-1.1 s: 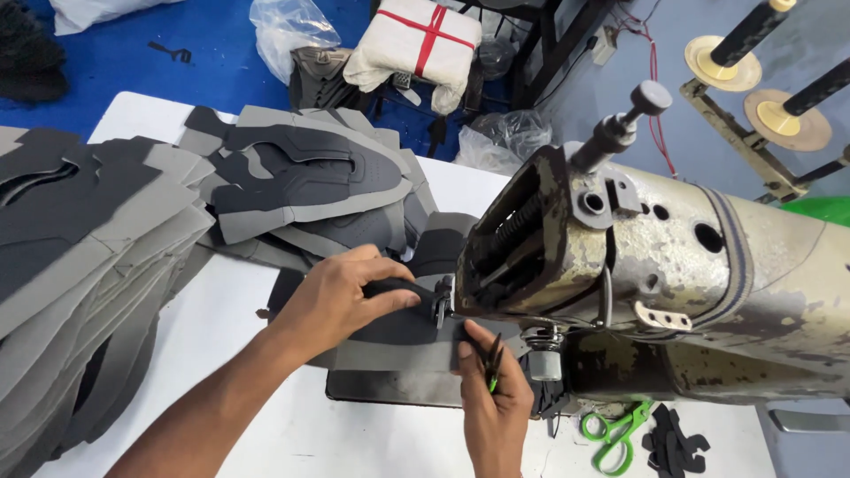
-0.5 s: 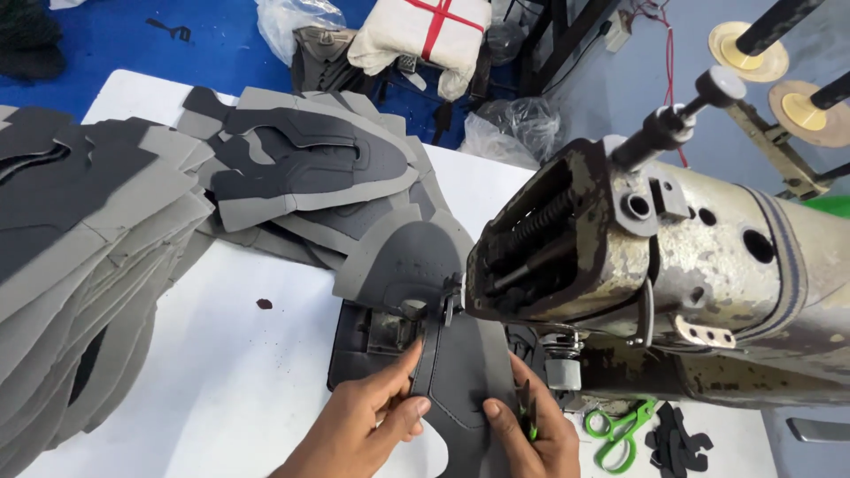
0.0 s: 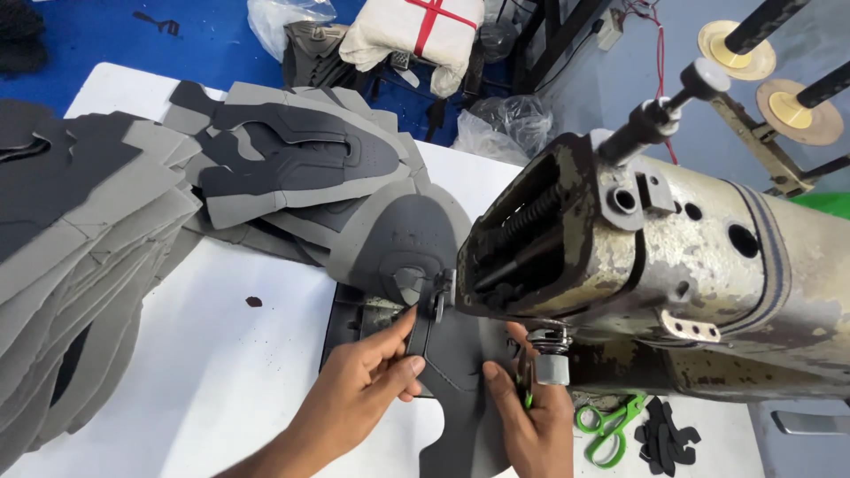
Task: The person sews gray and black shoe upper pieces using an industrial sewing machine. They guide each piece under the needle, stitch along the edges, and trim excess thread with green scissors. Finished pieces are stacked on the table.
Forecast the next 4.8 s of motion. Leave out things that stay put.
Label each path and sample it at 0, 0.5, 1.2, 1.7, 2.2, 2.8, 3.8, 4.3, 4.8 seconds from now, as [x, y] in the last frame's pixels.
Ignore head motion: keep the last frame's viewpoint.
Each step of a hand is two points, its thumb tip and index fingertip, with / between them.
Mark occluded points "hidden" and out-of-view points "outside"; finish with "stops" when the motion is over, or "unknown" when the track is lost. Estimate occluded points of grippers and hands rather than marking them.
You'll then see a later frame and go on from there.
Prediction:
gray and black shoe upper: [441, 323] [438, 311] [423, 303] [419, 309] [425, 294] [453, 260] [387, 331] stops
gray and black shoe upper: [50, 189] [50, 189] [50, 189] [50, 189] [50, 189] [50, 189] [50, 189] outside outside
small green thread snips: [526, 382] [508, 370] [511, 356] [515, 346] [506, 366] [532, 401] [574, 418] [595, 426] [571, 444]
small black fabric patch: hidden hidden hidden hidden hidden hidden hidden [541, 440] [529, 466]
left hand: [419, 361]/[411, 310] [421, 320]/[433, 273] [423, 346]/[413, 294] [420, 316]/[427, 271] [423, 268]/[453, 249] [415, 278]/[416, 270] outside outside outside
right hand: [491, 371]/[510, 334] [480, 361]/[487, 333] [476, 340]/[481, 328] [484, 334]/[482, 329] [478, 342]/[476, 338] [508, 392]/[504, 385] [551, 359]/[562, 358] [554, 418]/[556, 399] [441, 466]/[440, 445]

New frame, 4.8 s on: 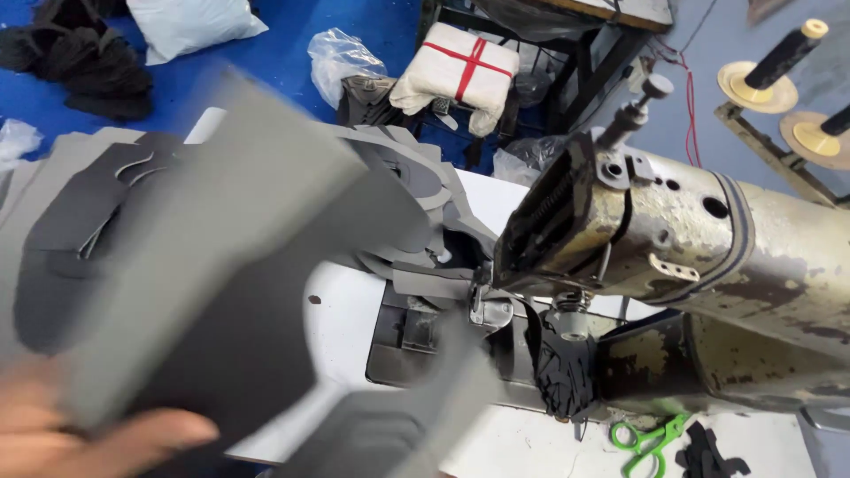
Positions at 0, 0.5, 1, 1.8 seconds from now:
gray and black shoe upper: [266, 325] [466, 405] [458, 402] [455, 397]
small green thread snips: [601, 443] [579, 461] outside [497, 445]
small black fabric patch: [559, 463] outside [552, 446] [432, 403]
left hand: [49, 368]/[88, 313] [429, 463]/[428, 411] [432, 458]/[432, 430] [425, 450]/[426, 443]
right hand: [475, 447]/[473, 430] [555, 470]/[554, 468] outside/[576, 475] [449, 440]/[462, 412]

